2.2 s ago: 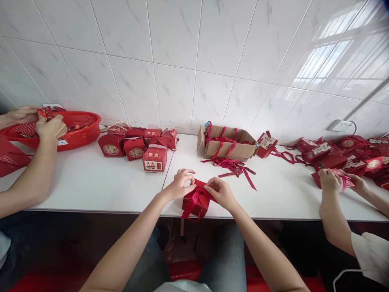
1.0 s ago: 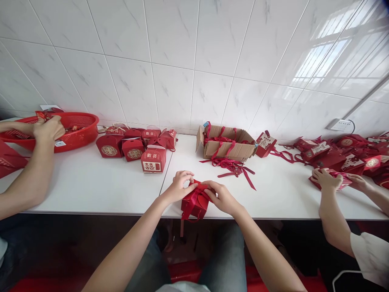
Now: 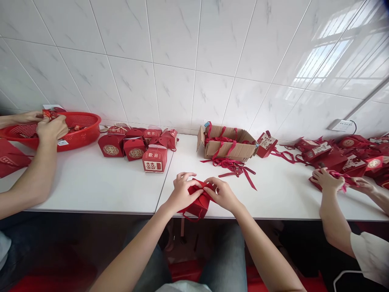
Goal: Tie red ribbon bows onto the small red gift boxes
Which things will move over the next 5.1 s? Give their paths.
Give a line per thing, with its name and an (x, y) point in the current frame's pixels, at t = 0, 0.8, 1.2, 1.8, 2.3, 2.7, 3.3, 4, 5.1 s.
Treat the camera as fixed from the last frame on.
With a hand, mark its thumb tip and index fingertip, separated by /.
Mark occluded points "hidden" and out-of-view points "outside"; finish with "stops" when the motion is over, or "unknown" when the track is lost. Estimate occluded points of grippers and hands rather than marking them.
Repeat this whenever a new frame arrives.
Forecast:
left hand: (203, 190)/(201, 190) (195, 181)/(194, 181) (197, 184)/(194, 185) (196, 183)/(194, 186) (195, 182)/(193, 186) (205, 191)/(205, 190) (203, 192)/(203, 193) (191, 189)/(196, 182) (193, 188)/(196, 187)
right hand: (206, 188)/(204, 185) (206, 189)/(202, 191) (207, 190)/(199, 191) (209, 195)/(195, 194) (210, 193)/(202, 186) (209, 189)/(204, 185) (212, 185)/(209, 181) (215, 191)/(214, 189) (214, 191)/(210, 183)

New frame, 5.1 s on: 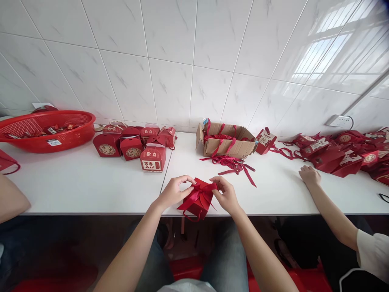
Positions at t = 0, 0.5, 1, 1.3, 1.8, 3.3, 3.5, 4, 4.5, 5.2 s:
left hand: (193, 187)/(196, 186) (193, 184)/(195, 183) (192, 186)/(196, 183) (191, 186)/(196, 182) (193, 185)/(199, 181) (184, 187)/(179, 190) (185, 185)/(179, 190) (188, 180)/(180, 186) (190, 186)/(190, 173) (183, 197)/(191, 196)
right hand: (215, 190)/(210, 182) (217, 191)/(212, 184) (216, 191)/(212, 185) (216, 192)/(212, 185) (216, 192)/(211, 185) (218, 197)/(221, 194) (219, 198)/(221, 195) (220, 193)/(222, 191) (222, 192)/(220, 191) (209, 195)/(212, 195)

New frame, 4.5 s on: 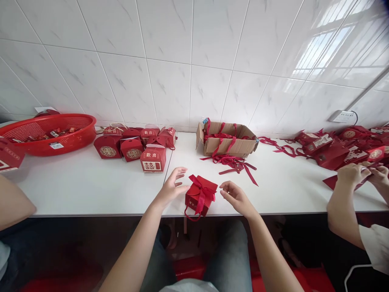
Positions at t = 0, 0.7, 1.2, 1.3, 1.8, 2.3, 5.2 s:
small red gift box with ribbon bow: (201, 195) (198, 195) (196, 200) (198, 199) (200, 199) (200, 199) (122, 179)
left hand: (190, 186)/(190, 173) (183, 197)/(191, 196) (189, 194)/(193, 191) (193, 195)/(196, 192) (196, 193)/(196, 195) (195, 191)/(196, 194) (196, 194)/(196, 182)
right hand: (222, 191)/(220, 190) (209, 195)/(212, 194) (206, 200)/(208, 206) (207, 199)/(209, 204) (208, 202)/(209, 206) (211, 207)/(213, 210) (135, 192)/(138, 167)

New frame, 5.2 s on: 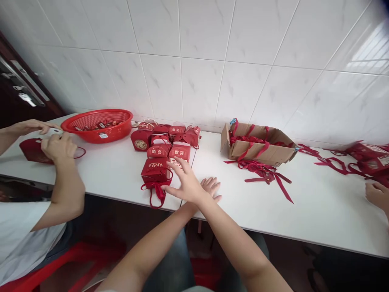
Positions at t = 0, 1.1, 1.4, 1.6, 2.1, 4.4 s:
small red gift box with ribbon bow: (157, 174) (319, 200) (336, 201) (339, 200) (361, 174) hidden
small red gift box with cream label: (179, 154) (179, 154) (179, 154) (179, 154) (179, 154) (211, 170)
left hand: (219, 197)/(219, 185) (221, 193)/(220, 183) (220, 192)/(220, 182) (221, 192)/(221, 182) (221, 190)/(219, 181) (209, 171)/(207, 166)
right hand: (165, 186)/(168, 163) (336, 198)/(332, 200) (356, 205)/(366, 210) (325, 206)/(326, 205) (304, 201)/(313, 199) (244, 197)/(247, 190)

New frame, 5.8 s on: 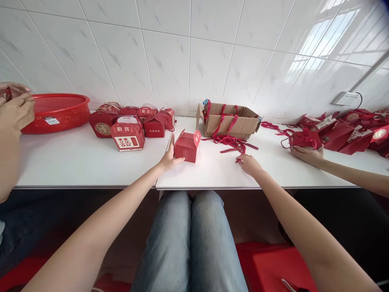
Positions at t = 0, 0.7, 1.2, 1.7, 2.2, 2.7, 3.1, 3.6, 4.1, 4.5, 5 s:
small red gift box with cream label: (187, 147) (196, 144) (196, 140) (195, 145) (195, 146) (195, 146) (195, 146) (195, 146) (195, 145) (194, 144) (193, 126)
long red satin ribbon: (241, 150) (241, 119) (220, 143) (217, 144) (217, 146) (217, 144) (217, 145) (217, 145) (218, 147) (213, 142) (204, 123)
left hand: (186, 159)/(172, 134) (188, 154)/(188, 133) (193, 135)/(189, 137) (195, 140)/(196, 141) (196, 140)/(195, 142) (198, 138)/(196, 142) (198, 138)/(196, 142) (200, 137)/(197, 142) (200, 136)/(195, 140) (200, 117)/(197, 125) (196, 106)/(194, 117)
right hand: (240, 161)/(235, 160) (247, 96)/(244, 102) (209, 133)/(217, 134) (204, 132)/(213, 135) (205, 136)/(214, 137) (204, 134)/(213, 137) (203, 136)/(212, 138) (203, 137)/(211, 139) (204, 138)/(208, 138) (203, 140)/(201, 134) (204, 107)/(196, 112)

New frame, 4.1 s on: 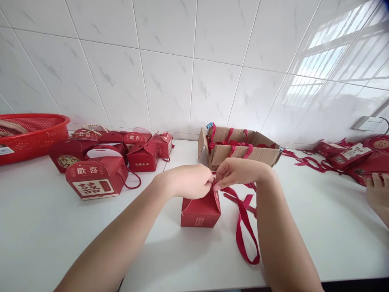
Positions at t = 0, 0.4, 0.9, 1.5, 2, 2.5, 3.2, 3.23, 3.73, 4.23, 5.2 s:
long red satin ribbon: (245, 221) (238, 217) (227, 197) (225, 195) (222, 196) (220, 195) (219, 194) (219, 194) (218, 194) (217, 193) hidden
left hand: (209, 188)/(200, 194) (212, 163)/(206, 175) (209, 158)/(203, 177) (199, 191)/(180, 191) (184, 182)/(176, 186) (186, 183)/(176, 187) (181, 184)/(175, 187) (182, 184)/(175, 187) (181, 185)/(175, 186) (184, 186)/(177, 189) unknown
right hand: (217, 194)/(221, 189) (216, 201)/(210, 180) (226, 161)/(205, 157) (217, 162)/(228, 175) (202, 178)/(215, 180) (198, 175)/(211, 176) (196, 177)/(212, 175) (196, 177)/(212, 175) (195, 175)/(212, 173) (195, 179)/(211, 177) (206, 173)/(206, 172)

